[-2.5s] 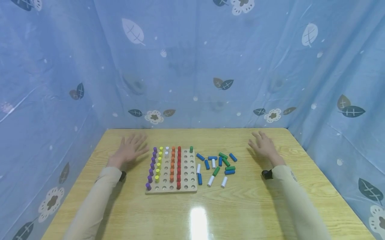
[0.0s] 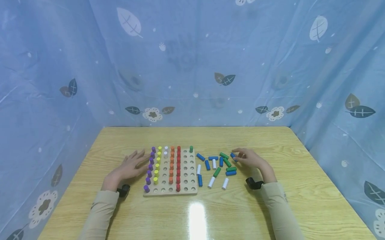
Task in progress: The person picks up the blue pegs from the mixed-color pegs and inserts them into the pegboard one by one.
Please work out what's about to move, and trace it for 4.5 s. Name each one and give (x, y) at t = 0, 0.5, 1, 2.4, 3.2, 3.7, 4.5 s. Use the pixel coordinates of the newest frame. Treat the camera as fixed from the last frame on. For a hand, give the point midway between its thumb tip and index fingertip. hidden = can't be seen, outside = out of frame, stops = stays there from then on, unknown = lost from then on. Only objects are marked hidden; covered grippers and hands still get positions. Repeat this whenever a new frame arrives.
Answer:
blue cylindrical peg: (233, 157) (233, 156) (233, 154) (223, 148) (210, 148) (203, 148) (192, 146)
right hand: (235, 156) (233, 157) (234, 157) (223, 150) (210, 150) (203, 150) (192, 148)

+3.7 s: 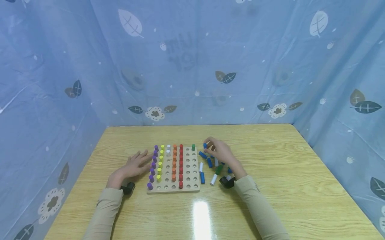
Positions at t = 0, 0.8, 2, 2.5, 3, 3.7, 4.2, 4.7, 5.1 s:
blue cylindrical peg: (205, 146) (194, 145) (188, 145) stops
right hand: (205, 148) (194, 146) (188, 146) (187, 146) (187, 147) (189, 145) (196, 144) (204, 148) (209, 152)

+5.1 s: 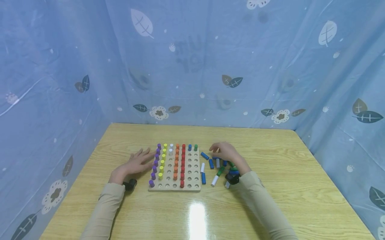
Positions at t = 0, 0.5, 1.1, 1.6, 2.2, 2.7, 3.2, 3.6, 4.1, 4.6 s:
blue cylindrical peg: (216, 157) (214, 157) (214, 157) (211, 151) (205, 146) (198, 149) (192, 149) (190, 150) stops
right hand: (211, 153) (214, 157) (213, 157) (210, 152) (204, 148) (198, 148) (193, 150) stops

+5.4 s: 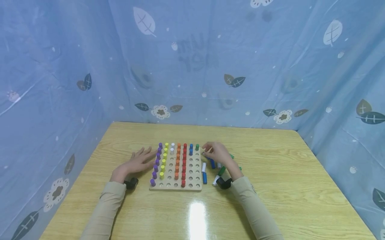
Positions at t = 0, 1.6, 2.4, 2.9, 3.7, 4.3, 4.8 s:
blue cylindrical peg: (206, 155) (204, 150) (198, 147) (194, 150) (192, 155) stops
right hand: (204, 152) (203, 151) (197, 148) (194, 151) (192, 156) stops

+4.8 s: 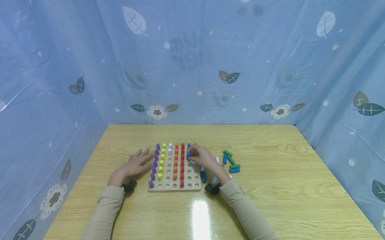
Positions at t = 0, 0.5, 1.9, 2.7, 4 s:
right hand: (188, 157) (189, 156) (215, 154) (224, 158) (220, 156)

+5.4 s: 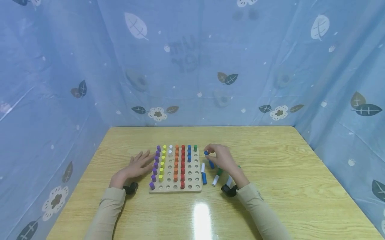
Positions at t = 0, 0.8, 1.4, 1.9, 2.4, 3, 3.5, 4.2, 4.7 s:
blue cylindrical peg: (206, 153) (195, 156) (190, 160) (190, 162) stops
right hand: (206, 154) (195, 157) (190, 161) (189, 163) (189, 164) (189, 164) (191, 161) (202, 163) (209, 162)

